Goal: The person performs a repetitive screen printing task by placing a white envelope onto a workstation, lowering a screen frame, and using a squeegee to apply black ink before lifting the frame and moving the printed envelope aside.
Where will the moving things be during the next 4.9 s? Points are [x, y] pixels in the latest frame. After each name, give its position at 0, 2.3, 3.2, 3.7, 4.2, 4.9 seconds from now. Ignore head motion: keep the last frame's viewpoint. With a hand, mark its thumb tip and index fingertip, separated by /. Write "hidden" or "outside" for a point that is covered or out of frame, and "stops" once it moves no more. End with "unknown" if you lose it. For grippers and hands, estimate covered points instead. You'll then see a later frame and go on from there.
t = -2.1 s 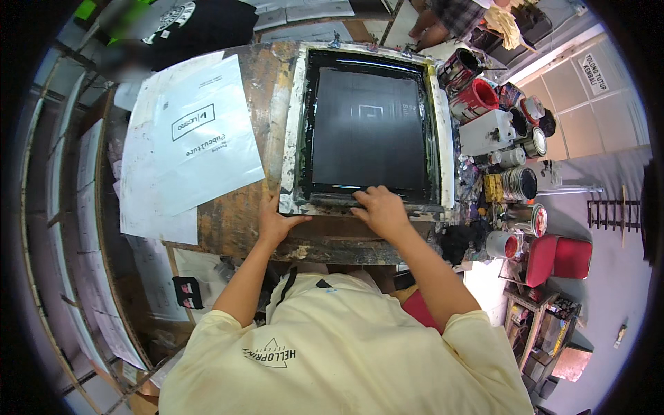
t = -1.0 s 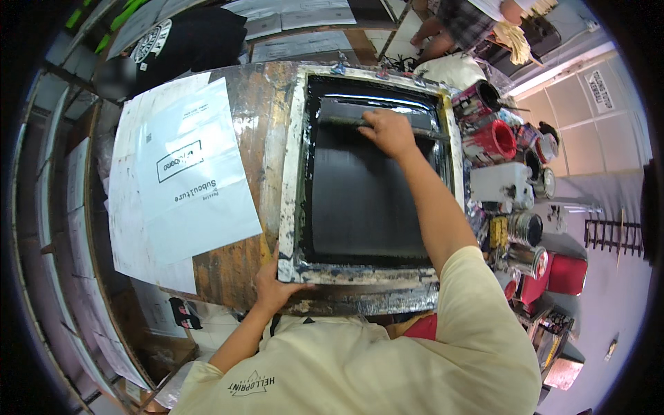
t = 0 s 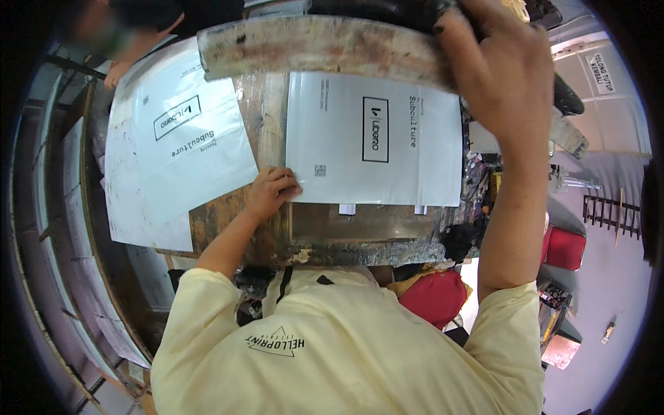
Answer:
wooden screen printing frame: [379, 47] [369, 118] [374, 117] [401, 80] [390, 43] [373, 59]
black ink-stained squeegee: [436, 21] [374, 141] [387, 157] [456, 92] [461, 22] [432, 21]
white plastic envelope: [373, 138] [205, 136] stops
white plastic envelope: hidden hidden hidden [389, 184] [378, 139] [290, 156]
left hand: [296, 191]/[293, 183] [305, 229]/[279, 190] [303, 222]/[275, 184] [292, 171]/[283, 153] [296, 179]/[292, 174] [182, 135]/[186, 130]
right hand: [442, 15]/[460, 21] [355, 156]/[354, 134] [358, 160]/[367, 147] [405, 84]/[432, 73] [446, 20]/[465, 18] [451, 35]/[466, 18]

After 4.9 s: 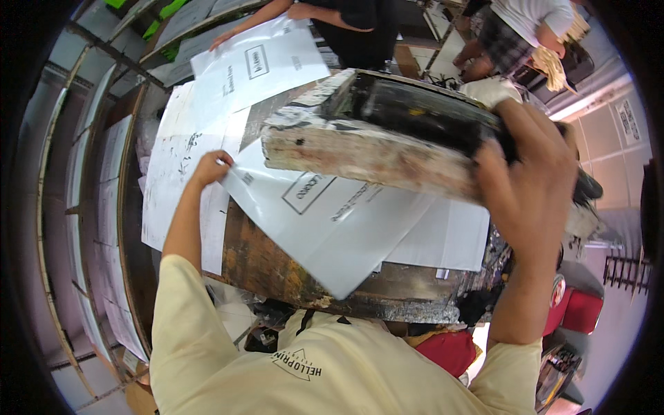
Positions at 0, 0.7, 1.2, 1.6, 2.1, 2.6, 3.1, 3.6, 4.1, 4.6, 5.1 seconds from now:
wooden screen printing frame: [415, 135] [409, 179] [402, 181] [402, 181] [403, 188] [431, 156] [423, 109] [437, 142] [389, 136] [446, 140] [409, 182]
black ink-stained squeegee: [472, 122] [429, 246] [403, 233] [414, 128] [409, 182] [473, 204] [491, 115] [503, 142] [470, 91] [508, 169] [402, 259]
white plastic envelope: [327, 207] [240, 182] [240, 182] [240, 182] [240, 182] [240, 182] [240, 182] [240, 182] [240, 182] hidden hidden
white plastic envelope: [446, 237] [446, 237] [446, 237] [446, 237] [446, 237] [446, 237] [409, 204] [385, 204] [256, 201] [223, 164] [223, 164]
left hand: [227, 167]/[231, 163] [337, 263]/[306, 205] [332, 276]/[311, 235] [333, 282]/[311, 236] [333, 277]/[318, 249] [322, 216]/[305, 177] [330, 235]/[325, 230] [284, 197]/[286, 192] [244, 126]/[247, 110] [317, 221]/[274, 173] [337, 265]/[315, 232]
right hand: [486, 141]/[503, 117] [404, 248]/[417, 224] [382, 243]/[386, 224] [398, 130]/[403, 120] [392, 185]/[401, 176] [425, 205]/[450, 189] [482, 124]/[507, 120] [462, 137]/[484, 122] [495, 120]/[510, 78] [456, 154]/[489, 112] [380, 269]/[387, 254]

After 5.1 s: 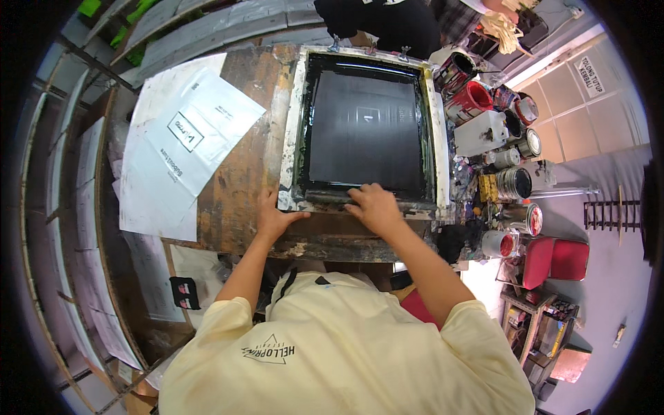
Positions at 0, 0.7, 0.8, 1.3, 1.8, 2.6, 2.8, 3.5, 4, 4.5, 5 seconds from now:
wooden screen printing frame: [365, 130] [363, 132] [363, 132] [366, 126] [378, 84] [383, 83] [368, 77] [367, 79] [366, 130] stops
black ink-stained squeegee: [368, 197] [371, 85] [373, 76] [378, 169] [413, 65] [415, 48] [399, 42] [401, 52] [371, 198] [369, 107] [374, 89]
white plastic envelope: hidden hidden hidden hidden [365, 153] [344, 153] [304, 172] [197, 165] stops
left hand: [308, 214]/[283, 186] [308, 235]/[279, 191] [310, 232]/[280, 190] [304, 212]/[283, 183] [295, 186]/[291, 177] [251, 166]/[252, 164] [207, 148]/[210, 146] [270, 152]/[247, 123] [302, 216]/[286, 186] [300, 234]/[282, 202] [302, 228]/[286, 197]
right hand: [349, 209]/[353, 195] [355, 90]/[357, 82] [356, 80]/[359, 73] [352, 172]/[363, 158] [368, 62]/[389, 51] [367, 43]/[390, 40] [375, 43]/[395, 37] [375, 60]/[391, 24] [352, 211]/[356, 193] [352, 117]/[352, 104] [353, 95]/[360, 87]

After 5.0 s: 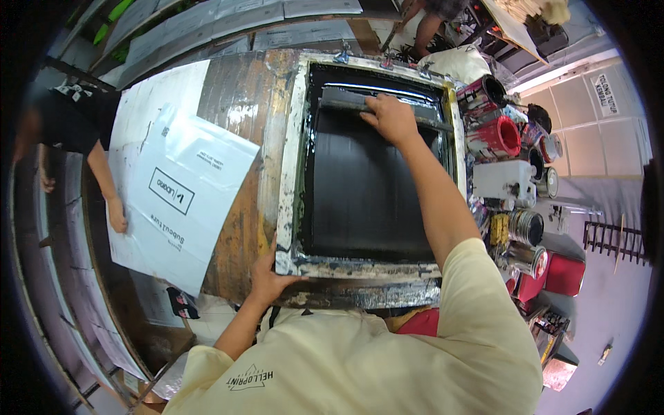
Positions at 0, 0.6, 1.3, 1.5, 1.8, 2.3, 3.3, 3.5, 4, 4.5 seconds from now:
wooden screen printing frame: [373, 168] [402, 145] [405, 103] [406, 132] [363, 123] [367, 111] [370, 163] [370, 163] [375, 172] [400, 141]
black ink-stained squeegee: [386, 111] [457, 203] [497, 113] [480, 141] [462, 107] [456, 82] [371, 173] [376, 110] [381, 163] [459, 201]
white plastic envelope: [371, 213] [371, 213] [383, 187] [362, 196] [291, 205] [202, 172] [136, 197] stops
left hand: [303, 276]/[284, 242] [292, 228]/[279, 203] [306, 200]/[302, 197] [261, 205]/[262, 199] [183, 169]/[187, 165] [179, 112]/[184, 89] [304, 275]/[276, 235] [305, 277]/[275, 235] [300, 273]/[281, 246] [282, 218]/[255, 181]
right hand: [361, 118]/[370, 108] [398, 201]/[432, 181] [445, 114]/[469, 80] [427, 135]/[461, 113] [459, 127]/[490, 95] [472, 112]/[495, 72] [351, 183]/[352, 162] [353, 115]/[359, 102] [350, 167]/[361, 153] [400, 199]/[430, 178]

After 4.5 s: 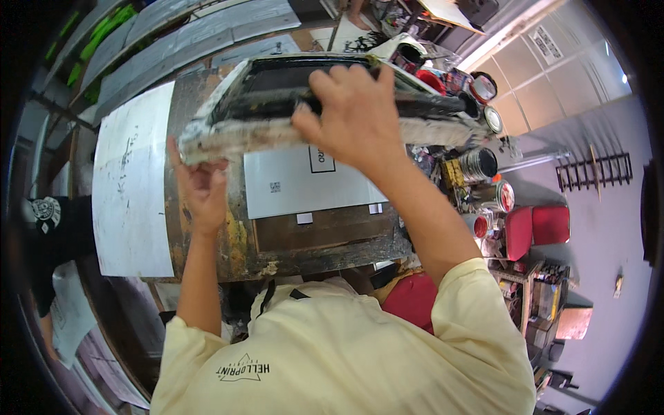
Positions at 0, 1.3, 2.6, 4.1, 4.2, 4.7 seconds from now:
wooden screen printing frame: [322, 104] [296, 68] [314, 140] [289, 88] [283, 74] [298, 54]
black ink-stained squeegee: [348, 105] [314, 21] [323, 182] [332, 65] [321, 43] [335, 25]
white plastic envelope: [316, 178] [258, 178] [106, 320] stops
white plastic envelope: hidden [315, 118] hidden [319, 166] [320, 160] [322, 141]
left hand: [232, 171]/[211, 149] [165, 177]/[169, 173] [273, 247]/[243, 217] [252, 211]/[244, 197] [258, 216]/[253, 209] [258, 172]/[257, 171]
right hand: [299, 111]/[320, 95] [309, 24]/[327, 2] [309, 196]/[305, 176] [301, 74]/[322, 56] [305, 52]/[324, 35] [303, 37]/[325, 27]

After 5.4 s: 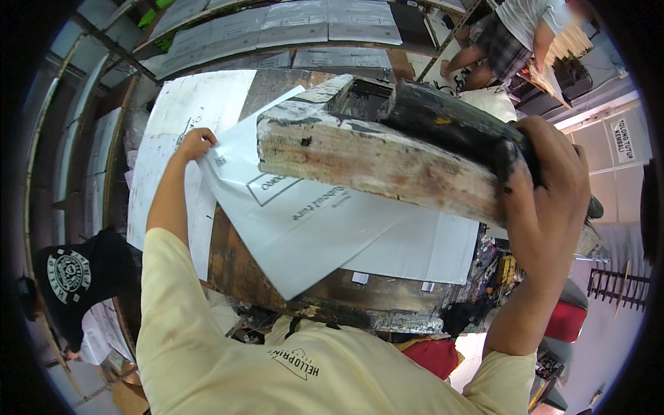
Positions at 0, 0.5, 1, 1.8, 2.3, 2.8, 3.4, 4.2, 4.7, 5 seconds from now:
wooden screen printing frame: [415, 154] [430, 171] [400, 197] [399, 197] [407, 213] [430, 177] [414, 143] [415, 181] [398, 197] [396, 196]
black ink-stained squeegee: [493, 140] [499, 187] [389, 273] [417, 135] [403, 280] [486, 193] [490, 116] [464, 221] [388, 271] [399, 199]
white plastic envelope: [296, 202] [246, 177] [246, 177] [246, 177] [246, 177] [246, 177] [246, 177] hidden hidden hidden
white plastic envelope: [425, 249] [425, 249] hidden hidden hidden [396, 229] [375, 233] [221, 165] stops
left hand: [212, 144]/[216, 143] [295, 213]/[274, 152] [323, 277]/[303, 239] [323, 293]/[300, 248] [321, 278]/[304, 243] [316, 251]/[313, 242] [283, 226]/[287, 220] [302, 245]/[277, 169] [323, 276]/[306, 241] [316, 290]/[301, 249]
right hand: [501, 161]/[521, 127] [464, 188]/[503, 132] [369, 282]/[373, 266] [397, 134]/[406, 127] [379, 281]/[395, 268] [463, 196]/[486, 168] [516, 135]/[528, 99] [446, 222]/[474, 176] [369, 284]/[373, 267] [381, 205]/[383, 185]

